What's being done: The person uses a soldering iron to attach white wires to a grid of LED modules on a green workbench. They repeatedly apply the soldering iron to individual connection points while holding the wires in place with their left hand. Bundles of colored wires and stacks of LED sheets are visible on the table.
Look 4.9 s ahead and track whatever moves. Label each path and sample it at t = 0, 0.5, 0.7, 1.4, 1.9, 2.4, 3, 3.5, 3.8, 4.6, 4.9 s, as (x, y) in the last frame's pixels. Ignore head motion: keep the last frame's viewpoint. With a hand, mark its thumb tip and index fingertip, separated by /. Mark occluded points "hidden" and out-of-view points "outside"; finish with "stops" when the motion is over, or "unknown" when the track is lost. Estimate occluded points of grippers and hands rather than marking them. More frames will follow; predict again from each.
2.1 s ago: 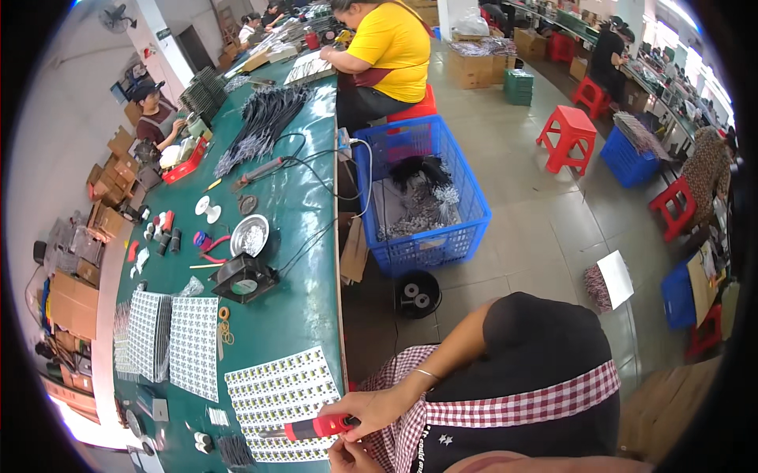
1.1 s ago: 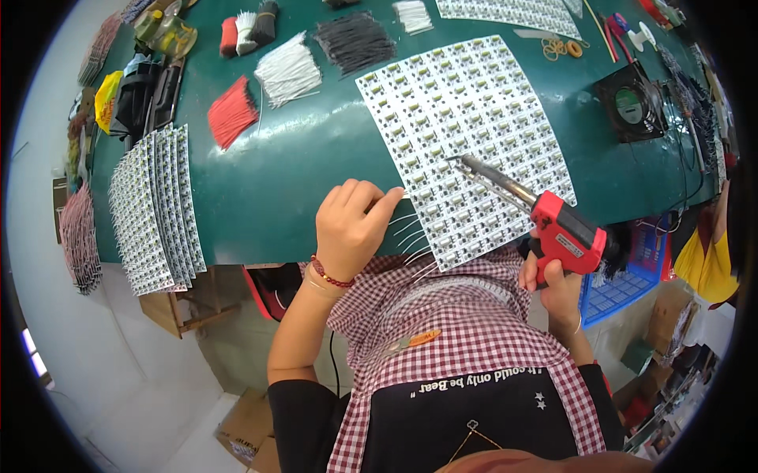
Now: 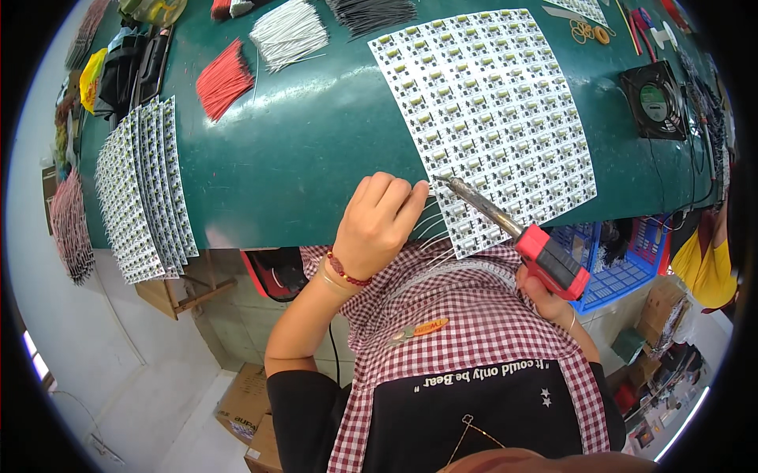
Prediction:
red soldering gun: (545, 258) (542, 252) (539, 253) (547, 256) (551, 250) (537, 244) (538, 245) (549, 247) (547, 244) (535, 237) (534, 241)
small bunch of white wires: (430, 187) (429, 182) (430, 182) (431, 181) (421, 181) (423, 168) (423, 167) (423, 169) (421, 170) (421, 161) (419, 164)
right hand: (515, 284)/(516, 269) (518, 275)/(517, 266) (511, 278)/(512, 267) (514, 281)/(516, 267) (515, 278)/(514, 263) (508, 271)/(507, 257) (508, 274)/(509, 258) (515, 273)/(513, 255) (521, 268)/(514, 263) (508, 266)/(505, 252) (504, 268)/(505, 254)

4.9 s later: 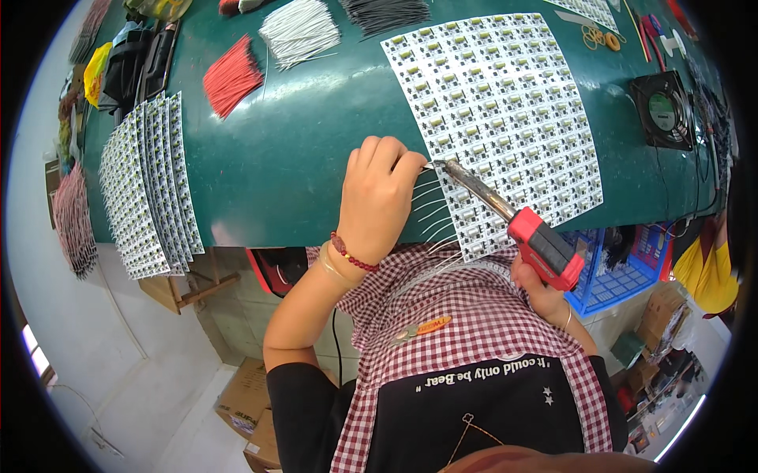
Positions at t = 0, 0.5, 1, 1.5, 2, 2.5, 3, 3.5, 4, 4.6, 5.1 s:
red soldering gun: (539, 244) (545, 241) (545, 242) (562, 234) (545, 230) (550, 238) (551, 232) (541, 231) (541, 232) (563, 226) (544, 214)
small bunch of white wires: (429, 166) (433, 163) (432, 162) (426, 161) (428, 154) (430, 155) (427, 149) (427, 149) (427, 149) (427, 149) (424, 137)
left hand: (412, 170)/(417, 164) (408, 175)/(422, 165) (410, 173)/(422, 164) (413, 162)/(418, 156) (413, 163)/(417, 157) (415, 162)/(419, 158) (410, 157)/(419, 149) (407, 158)/(419, 149) unknown
right hand: (509, 270)/(510, 256) (521, 267)/(518, 256) (520, 266)/(518, 267) (535, 264)/(530, 227) (522, 261)/(516, 240) (520, 265)/(518, 246) (524, 262)/(523, 232) (520, 255)/(516, 259) (518, 257)/(517, 264) (537, 260)/(529, 219) (523, 246)/(514, 242)

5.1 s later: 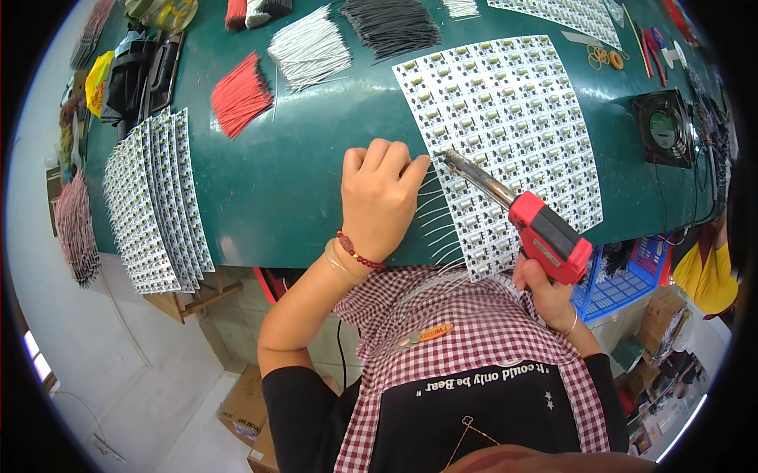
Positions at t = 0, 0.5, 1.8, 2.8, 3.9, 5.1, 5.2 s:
red soldering gun: (544, 233) (552, 235) (545, 226) (553, 230) (540, 214) (605, 188) (609, 196)
white LED module sheet: (502, 148) (502, 148) (502, 148) (502, 148) (502, 148) (510, 154) (517, 160)
small bunch of white wires: (431, 160) (432, 160) (432, 154) (431, 154) (428, 143) hidden hidden
left hand: (412, 170)/(423, 162) (414, 170)/(425, 162) (412, 164)/(423, 157) (414, 163)/(424, 156) (414, 150)/(419, 146) (466, 205)/(488, 174) (469, 210)/(492, 180)
right hand: (524, 264)/(515, 259) (527, 266)/(522, 238) (524, 257)/(518, 259) (529, 260)/(523, 266) (517, 248)/(519, 235) (598, 207)/(585, 187) (599, 211)/(587, 192)

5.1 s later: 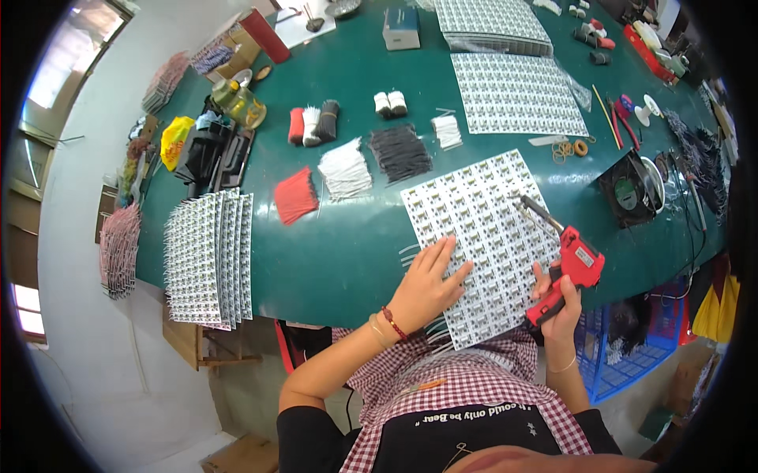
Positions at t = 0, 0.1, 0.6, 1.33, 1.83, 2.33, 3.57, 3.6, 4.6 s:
red soldering gun: (573, 260) (578, 266) (577, 268) (579, 267) (579, 265) (543, 275) (527, 291) (527, 290) (501, 306)
small bunch of white wires: hidden hidden hidden hidden (447, 127) (501, 304) (489, 322) (489, 320) (480, 315)
left hand: (457, 291)/(471, 264) (459, 295)/(474, 268) (444, 154)/(441, 140) (446, 140)/(444, 140) (445, 138)/(448, 128) (493, 309)/(497, 309) (481, 320)/(486, 313) (481, 320)/(486, 313) (478, 327)/(479, 317)
right hand: (567, 277)/(556, 264) (570, 281)/(559, 268) (571, 284)/(558, 270) (574, 284)/(558, 271) (573, 281)/(559, 268) (508, 311)/(518, 285) (499, 319)/(504, 306) (499, 320)/(503, 306) (488, 330)/(499, 300)

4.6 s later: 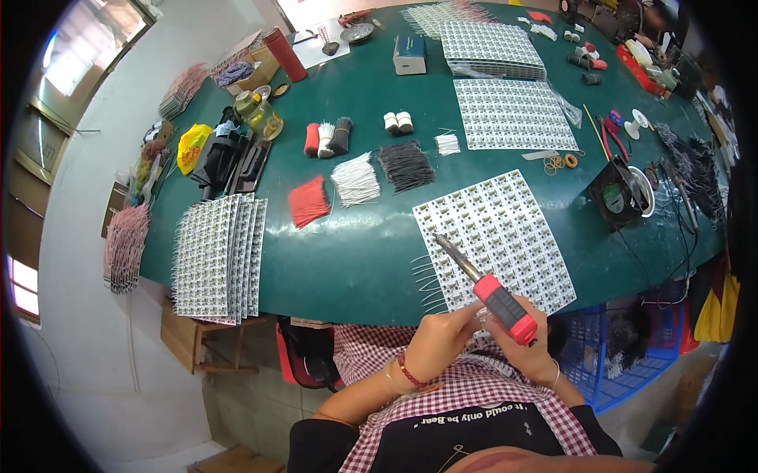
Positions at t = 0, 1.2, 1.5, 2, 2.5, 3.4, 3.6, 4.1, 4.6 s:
red soldering gun: (501, 304) (511, 301) (556, 267) (517, 285) (517, 297) (526, 287) (524, 286) (517, 281) (515, 282)
small bunch of white wires: (481, 313) (480, 320) (407, 263) (429, 257) (432, 258) (432, 258) (431, 258) (430, 250) (430, 250)
left hand: (479, 325)/(480, 316) (470, 325)/(470, 319) (403, 269)/(403, 263) (414, 263)/(423, 252) (416, 264)/(425, 253) (415, 263)/(423, 254) (414, 262)/(421, 254) (416, 256)/(422, 248) (417, 257)/(423, 248)
right hand: (489, 328)/(498, 298) (490, 327)/(496, 309) (537, 292)/(530, 276) (502, 310)/(505, 307) (499, 325)/(505, 309) (511, 310)/(508, 314) (508, 313)/(508, 313) (502, 310)/(504, 296) (497, 312)/(502, 298)

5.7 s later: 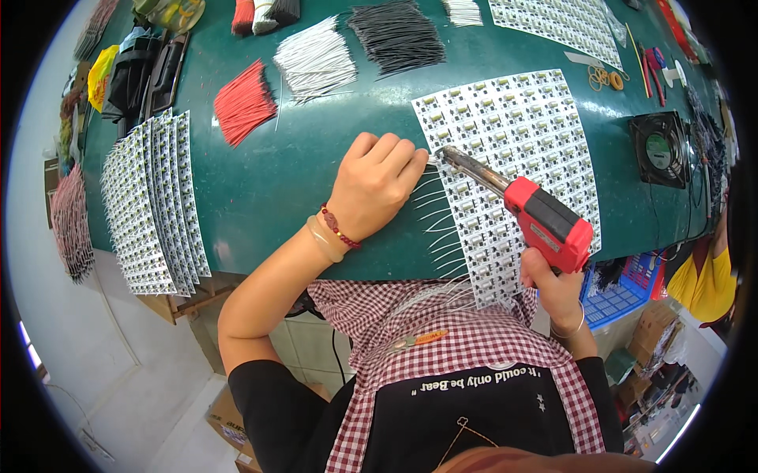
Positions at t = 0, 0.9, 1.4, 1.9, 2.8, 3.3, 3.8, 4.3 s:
red soldering gun: (541, 219) (549, 203) (541, 204) (545, 203) (555, 200) (540, 199) (544, 199) (557, 194)
small bunch of white wires: (431, 158) (429, 148) (427, 147) (428, 146) stops
left hand: (411, 165)/(420, 155) (408, 155)/(416, 144) (409, 154)/(416, 143) (411, 153)/(417, 142) (407, 148)/(416, 138) stops
right hand: (519, 255)/(524, 231) (525, 241)/(528, 218) (518, 241)/(523, 215) (520, 243)/(527, 214) (534, 234)/(529, 214) (518, 235)/(523, 213) (521, 234)/(525, 217) (533, 233)/(532, 224)

